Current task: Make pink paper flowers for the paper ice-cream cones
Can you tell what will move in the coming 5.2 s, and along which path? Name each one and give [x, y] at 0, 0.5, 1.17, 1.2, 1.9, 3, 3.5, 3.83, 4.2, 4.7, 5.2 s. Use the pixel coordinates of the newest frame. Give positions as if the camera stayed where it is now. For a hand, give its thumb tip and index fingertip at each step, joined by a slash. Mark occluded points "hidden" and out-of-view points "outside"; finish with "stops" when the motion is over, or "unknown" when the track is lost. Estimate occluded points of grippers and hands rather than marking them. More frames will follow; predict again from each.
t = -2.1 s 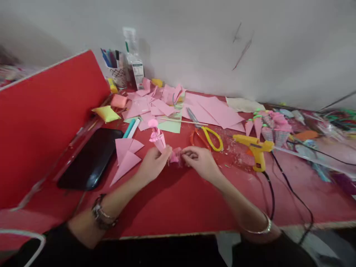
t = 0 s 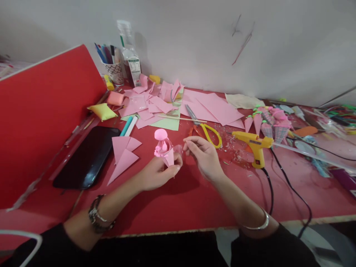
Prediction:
pink paper ice-cream cone with pom-pom top: [165, 149] [167, 151] [167, 151] [167, 151] [169, 150] [174, 153] [155, 138] [155, 136] [156, 137] [160, 138] [166, 141]
left hand: [178, 168]/[175, 173] [178, 171]/[176, 175] [178, 171]/[177, 175] [178, 171]/[177, 175] [182, 167]/[177, 180] [180, 172]/[178, 179] [168, 151]/[166, 164] [168, 148]/[167, 162] [169, 150]/[169, 162] [169, 153]/[168, 164] [177, 156]/[175, 163]
right hand: [187, 143]/[184, 142] [189, 142]/[182, 140] [186, 144]/[184, 140] [186, 144]/[184, 140] [187, 150]/[182, 149] [180, 158]/[180, 154] [184, 159]/[182, 159] [178, 157]/[170, 154] [178, 158]/[172, 159] [187, 142]/[187, 144] [188, 141]/[189, 146]

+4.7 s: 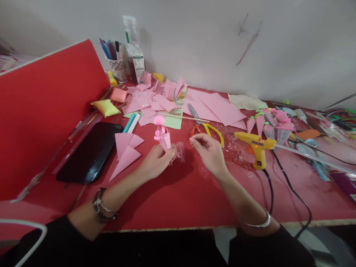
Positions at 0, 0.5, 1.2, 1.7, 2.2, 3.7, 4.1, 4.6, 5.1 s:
pink paper ice-cream cone with pom-pom top: [163, 136] [170, 139] [170, 139] [174, 139] [176, 141] [180, 144] [181, 144] [165, 129] [166, 129]
left hand: [172, 151]/[171, 161] [180, 154]/[177, 161] [185, 154]/[182, 165] [186, 156]/[182, 169] [187, 158]/[182, 169] [189, 160]/[182, 170] [188, 160]/[181, 170] [175, 142]/[170, 155] [176, 142]/[171, 155]
right hand: [190, 140]/[189, 142] [191, 140]/[192, 145] [192, 142]/[189, 142] [193, 144]/[188, 139] [193, 145]/[188, 141] [188, 149]/[186, 150] [198, 143]/[198, 138] [189, 157]/[184, 158] [182, 155]/[177, 155]

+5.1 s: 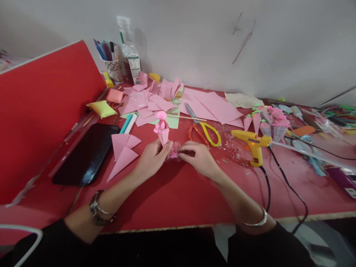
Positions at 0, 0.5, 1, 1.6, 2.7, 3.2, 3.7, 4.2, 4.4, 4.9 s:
pink paper ice-cream cone with pom-pom top: [162, 129] [164, 129] [171, 135] [167, 138] [174, 141] [174, 141] [171, 138] [159, 130] [161, 131] [164, 132]
left hand: [173, 142]/[168, 155] [172, 143]/[166, 155] [176, 148]/[173, 152] [179, 151]/[173, 160] [182, 154]/[175, 163] [182, 155]/[175, 163] [181, 151]/[175, 162] [172, 141]/[166, 156] [173, 141]/[167, 157] [175, 143]/[169, 161]
right hand: [179, 155]/[174, 154] [193, 136]/[191, 137] [190, 138]/[188, 135] [190, 140]/[185, 136] [182, 147]/[177, 147] [181, 148]/[181, 148] [183, 148]/[180, 148] [184, 149]/[176, 149] [182, 148]/[172, 147] [180, 154]/[170, 153]

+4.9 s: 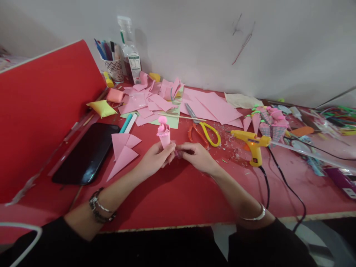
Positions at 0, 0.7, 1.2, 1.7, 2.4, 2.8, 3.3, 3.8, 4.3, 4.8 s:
pink paper ice-cream cone with pom-pom top: [164, 132] [162, 132] [163, 133] [162, 134] [162, 134] [164, 136] [165, 136] [163, 132] [167, 137] [176, 138]
left hand: [175, 143]/[169, 160] [173, 142]/[170, 159] [174, 145]/[170, 159] [175, 146]/[171, 154] [174, 147]/[170, 155] [175, 146]/[171, 158] [176, 147]/[171, 159] [174, 147]/[171, 155] [178, 149]/[177, 160] [183, 153]/[182, 158]
right hand: [180, 154]/[170, 153] [180, 156]/[176, 159] [190, 136]/[188, 140] [186, 141]/[186, 140] [187, 139]/[185, 140] [186, 139]/[188, 135] [186, 140]/[185, 140] [186, 140]/[184, 140] [186, 141]/[183, 136] [186, 143]/[182, 141]

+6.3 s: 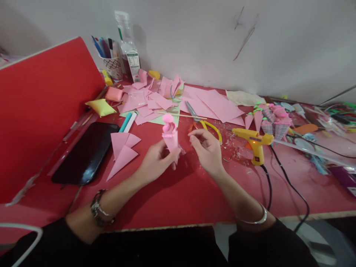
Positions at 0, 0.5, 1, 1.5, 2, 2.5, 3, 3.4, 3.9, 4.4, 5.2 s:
pink paper ice-cream cone with pom-pom top: [170, 133] [162, 130] [161, 130] [159, 128] [166, 132] [167, 133] [179, 137] [178, 137] [173, 137] [177, 138] [178, 140]
small clear bag of pink beads: [181, 151] [174, 151] [174, 154] [174, 152] [184, 156] stops
left hand: [180, 149]/[177, 155] [172, 141]/[170, 148] [171, 140]/[169, 148] [171, 139]/[168, 147] [174, 148]/[172, 153] [175, 150]/[174, 154] [179, 157]/[179, 163] [180, 156]/[177, 163] [179, 154]/[178, 162] [182, 155]/[181, 164] [182, 159]/[180, 166]
right hand: [191, 138]/[189, 139] [178, 152]/[173, 151] [174, 161]/[172, 158] [178, 149]/[178, 151] [187, 138]/[186, 139] [190, 136]/[187, 142] [186, 141]/[189, 140] [187, 139]/[185, 135] [187, 139]/[185, 136] [187, 144]/[183, 142] [186, 143]/[185, 140]

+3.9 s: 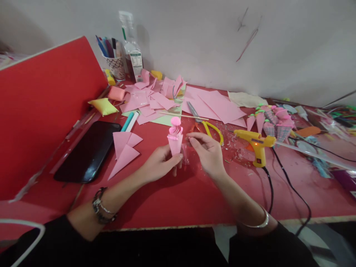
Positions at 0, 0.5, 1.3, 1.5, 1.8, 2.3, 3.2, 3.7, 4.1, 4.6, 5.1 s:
pink paper ice-cream cone with pom-pom top: [175, 137] [179, 138] [180, 141] [180, 141] [166, 130] [166, 131] [164, 130] [173, 133] [178, 133] stops
small clear bag of pink beads: [185, 156] [185, 156] [185, 156] [185, 156] [185, 156] [178, 153] [179, 154] [182, 156] stops
left hand: [181, 155]/[180, 162] [184, 155]/[183, 165] [184, 159]/[182, 166] [183, 161]/[183, 168] [175, 148]/[175, 153] [175, 148]/[173, 156] [174, 147]/[173, 155] [176, 152]/[177, 159] [179, 147]/[173, 154] [169, 133]/[169, 155] [171, 132]/[170, 155]
right hand: [189, 139]/[187, 137] [189, 144]/[186, 143] [189, 144]/[187, 141] [188, 144]/[189, 142] [190, 149]/[189, 149] [181, 155]/[177, 152] [182, 147]/[181, 149] [187, 143]/[189, 144] [189, 140]/[187, 140] [194, 135]/[193, 148] [193, 137]/[192, 131]

